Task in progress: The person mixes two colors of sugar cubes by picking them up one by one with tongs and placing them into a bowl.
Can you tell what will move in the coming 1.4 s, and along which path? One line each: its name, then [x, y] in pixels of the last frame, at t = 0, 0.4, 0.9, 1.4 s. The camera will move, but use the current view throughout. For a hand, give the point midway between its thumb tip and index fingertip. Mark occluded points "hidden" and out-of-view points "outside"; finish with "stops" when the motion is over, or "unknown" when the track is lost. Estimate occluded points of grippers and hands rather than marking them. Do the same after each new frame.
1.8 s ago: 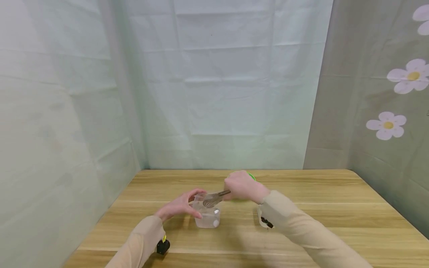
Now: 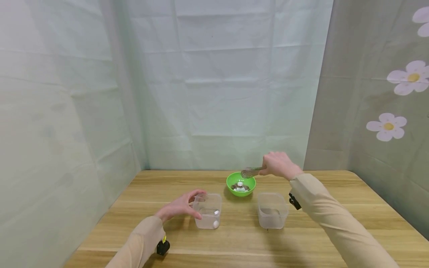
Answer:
metal tongs: [255, 170] [256, 171] [256, 172] [247, 176]

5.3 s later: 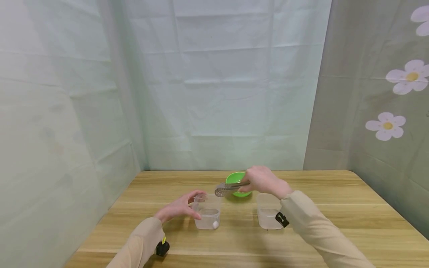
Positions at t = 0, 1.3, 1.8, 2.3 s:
metal tongs: [230, 188] [246, 176] [244, 177] [226, 185]
right hand: [236, 193] [249, 180] [246, 183] [231, 190]

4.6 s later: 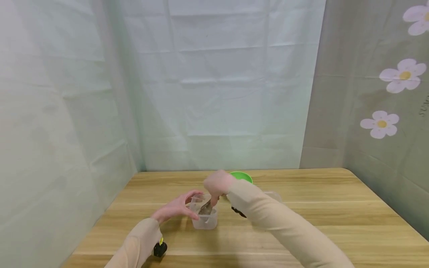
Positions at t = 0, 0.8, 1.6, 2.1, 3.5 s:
metal tongs: [209, 205] [217, 196] [245, 180] [250, 177] [279, 174]
white sugar cube: hidden [206, 202] [233, 183] [239, 180] hidden
right hand: [208, 201] [222, 199] [247, 187] [251, 183] [280, 184]

